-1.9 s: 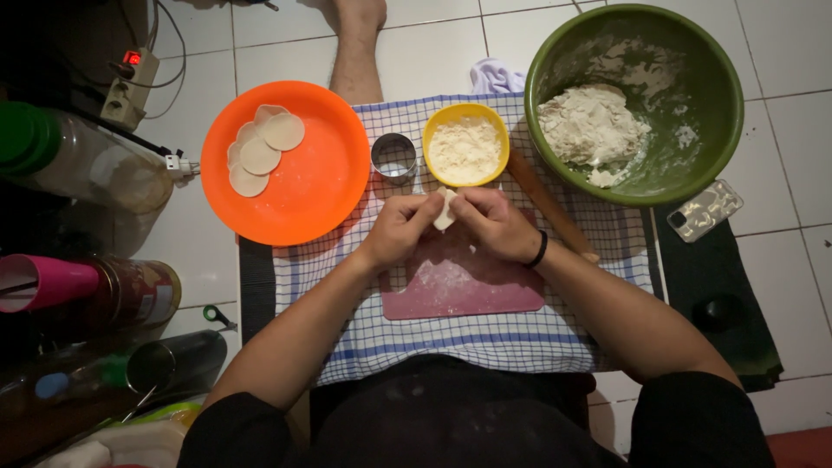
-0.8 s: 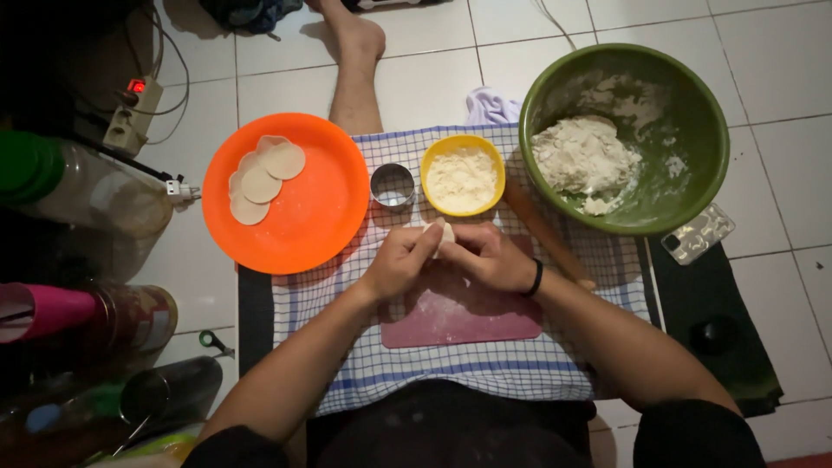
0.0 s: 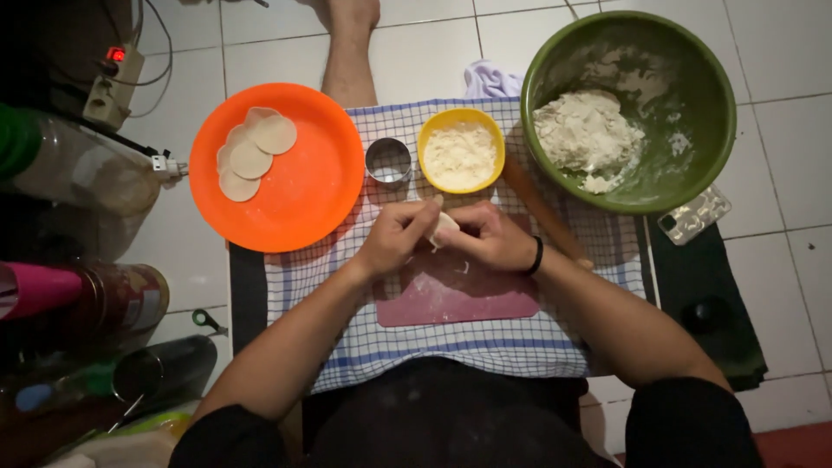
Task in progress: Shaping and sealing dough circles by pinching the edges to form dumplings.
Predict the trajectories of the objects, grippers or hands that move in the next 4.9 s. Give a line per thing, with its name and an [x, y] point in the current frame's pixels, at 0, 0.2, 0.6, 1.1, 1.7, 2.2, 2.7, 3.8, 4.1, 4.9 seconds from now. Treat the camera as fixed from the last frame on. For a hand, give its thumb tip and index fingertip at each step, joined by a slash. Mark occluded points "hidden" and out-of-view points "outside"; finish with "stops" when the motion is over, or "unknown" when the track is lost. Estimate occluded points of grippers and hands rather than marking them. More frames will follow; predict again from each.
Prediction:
right hand: [434, 239]/[453, 253] [438, 227]/[454, 247] [438, 228]/[453, 248] [433, 234]/[453, 251] [444, 218]/[457, 242] [437, 222]/[452, 245] [434, 227]/[451, 246] [438, 222]/[453, 244] [434, 223]/[444, 240] [441, 213]/[455, 239]

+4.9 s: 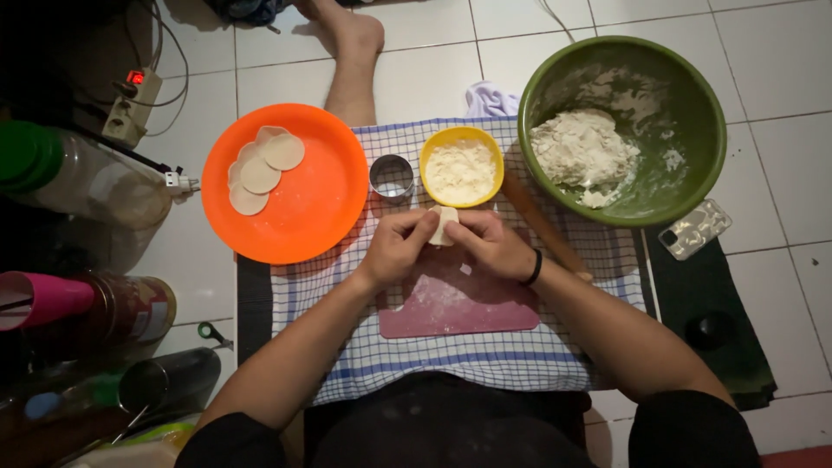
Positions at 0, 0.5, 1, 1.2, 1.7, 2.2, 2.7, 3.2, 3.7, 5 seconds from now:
left hand: [442, 210]/[430, 250] [442, 219]/[436, 255] [448, 230]/[435, 260] [460, 237]/[442, 255] [440, 218]/[443, 238] [442, 220]/[437, 248] [438, 214]/[432, 243] [447, 217]/[446, 228] [433, 221]/[429, 233] [440, 218]/[435, 240]
right hand: [442, 224]/[455, 250] [437, 232]/[458, 258] [440, 229]/[465, 256] [444, 228]/[463, 249] [441, 229]/[458, 259] [443, 236]/[456, 257] [433, 255]/[451, 265] [442, 234]/[460, 256] [424, 259]/[447, 264] [448, 222]/[466, 249]

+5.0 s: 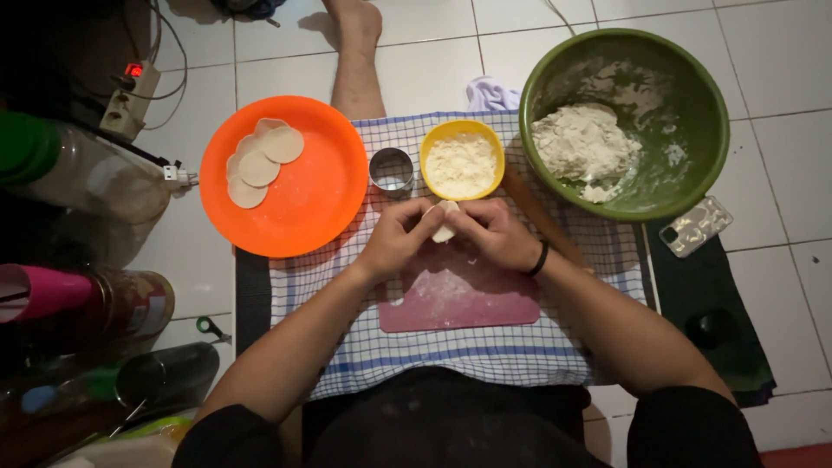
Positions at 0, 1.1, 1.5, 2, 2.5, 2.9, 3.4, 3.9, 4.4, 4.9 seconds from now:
small white dough circle: [445, 221] [443, 222] [464, 245] [467, 257] [467, 251] [477, 250] [471, 236] [463, 230] [456, 251] [445, 244]
left hand: [441, 211]/[436, 233] [431, 210]/[451, 213] [459, 228]/[479, 245] [466, 244]/[482, 240] [471, 250]/[468, 244] [467, 253]/[473, 249] [462, 233]/[465, 232] [459, 230]/[457, 227] [445, 257]/[449, 250] [430, 249]/[428, 243]
right hand: [449, 215]/[467, 242] [448, 299]/[441, 291] [431, 333]/[431, 320] [422, 356]/[424, 336] [495, 256]/[491, 250] [482, 242]/[471, 239] [479, 229]/[475, 232] [461, 236]/[462, 236] [464, 254]/[458, 247] [460, 239]/[462, 240]

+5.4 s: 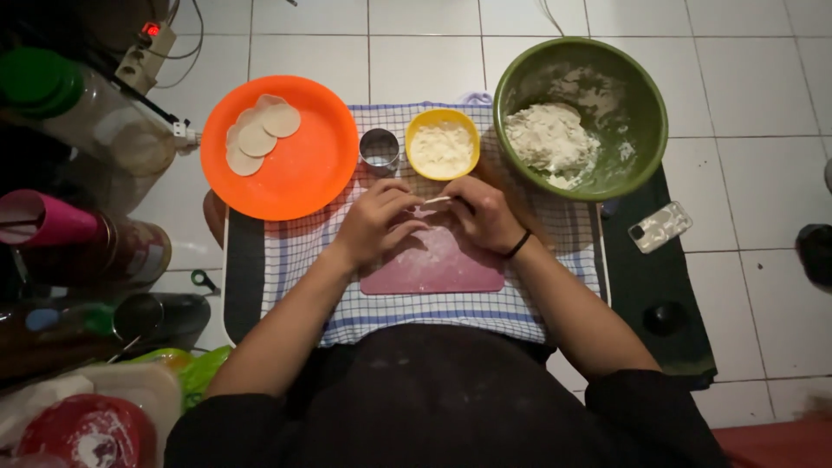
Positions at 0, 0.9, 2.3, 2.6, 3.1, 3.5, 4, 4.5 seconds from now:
small white dough circle: [435, 200] [421, 204] [428, 214] [429, 208] [425, 208] stops
right hand: [447, 196]/[441, 197] [433, 218]/[428, 199] [432, 222]/[423, 214] [437, 217]/[429, 209] [428, 222]/[426, 214] stops

